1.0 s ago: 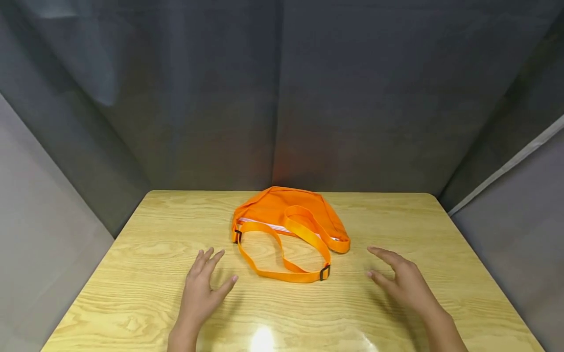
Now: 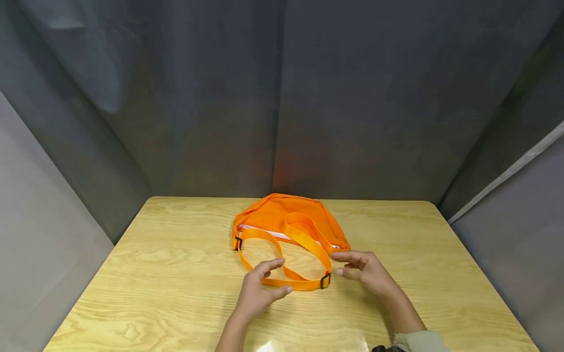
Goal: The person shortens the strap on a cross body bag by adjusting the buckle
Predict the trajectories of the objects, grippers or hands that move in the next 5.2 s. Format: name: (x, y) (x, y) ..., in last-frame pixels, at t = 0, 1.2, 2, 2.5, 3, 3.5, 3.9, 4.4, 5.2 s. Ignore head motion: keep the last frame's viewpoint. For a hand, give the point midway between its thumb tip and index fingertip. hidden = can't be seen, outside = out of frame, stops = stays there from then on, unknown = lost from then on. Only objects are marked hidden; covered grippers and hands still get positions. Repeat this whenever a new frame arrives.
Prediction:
left hand: (297, 271) (315, 281) (296, 274) (298, 280) (303, 280) (300, 282) (301, 284) stops
right hand: (341, 259) (333, 275) (321, 275) (318, 277) (311, 273) (318, 271) (313, 272) (314, 276) (312, 279)

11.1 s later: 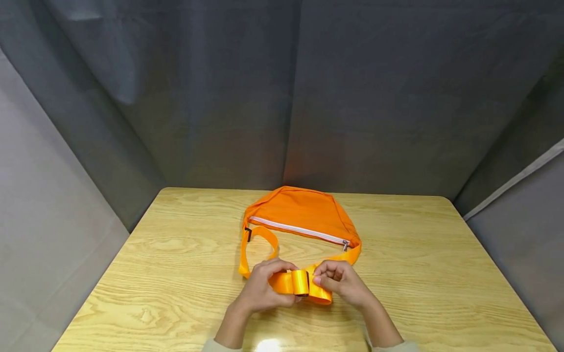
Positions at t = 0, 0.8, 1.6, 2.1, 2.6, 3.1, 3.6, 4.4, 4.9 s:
left hand: (306, 282) (305, 281) (280, 277) (270, 278) (280, 280) (289, 276) (294, 275) (283, 273) (292, 275)
right hand: (322, 277) (311, 280) (310, 280) (317, 281) (317, 278) stops

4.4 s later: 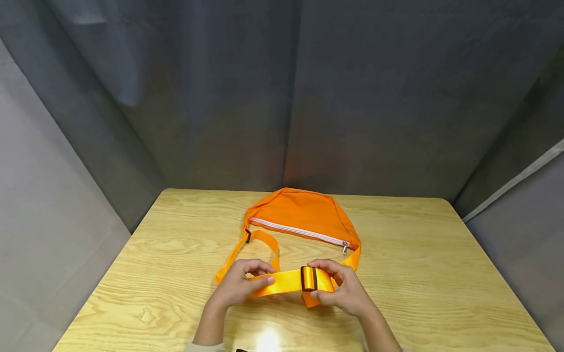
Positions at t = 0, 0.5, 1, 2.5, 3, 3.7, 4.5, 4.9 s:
left hand: (282, 274) (291, 275) (305, 278) (306, 271) (303, 269) (303, 274) stops
right hand: (317, 277) (315, 276) (314, 276) (322, 267) (324, 266) (317, 269) stops

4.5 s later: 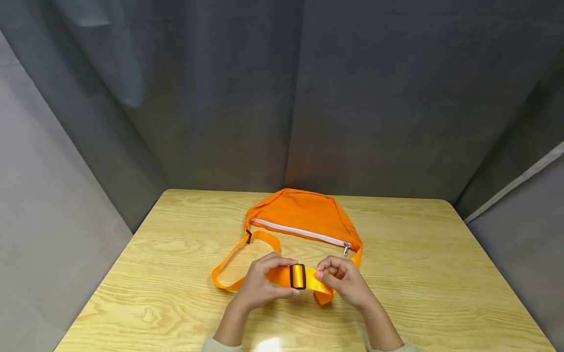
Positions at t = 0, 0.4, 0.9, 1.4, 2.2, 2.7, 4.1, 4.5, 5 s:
left hand: (305, 276) (307, 278) (303, 275) (305, 277) (306, 277) (308, 281) (308, 278) (295, 277) (290, 277)
right hand: (324, 272) (321, 272) (324, 272) (320, 272) (324, 273) (320, 274) (312, 279) stops

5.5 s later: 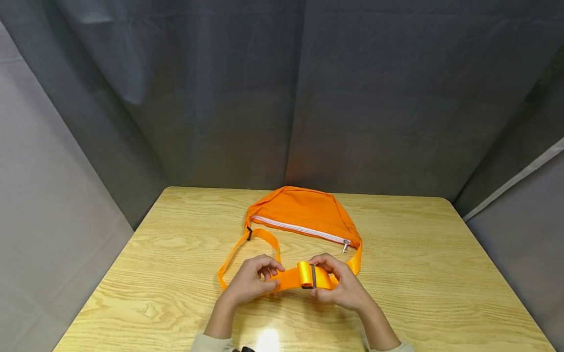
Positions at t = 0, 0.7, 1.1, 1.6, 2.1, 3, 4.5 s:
left hand: (289, 275) (273, 271) (283, 274) (292, 272) (296, 272) (287, 270) (307, 274)

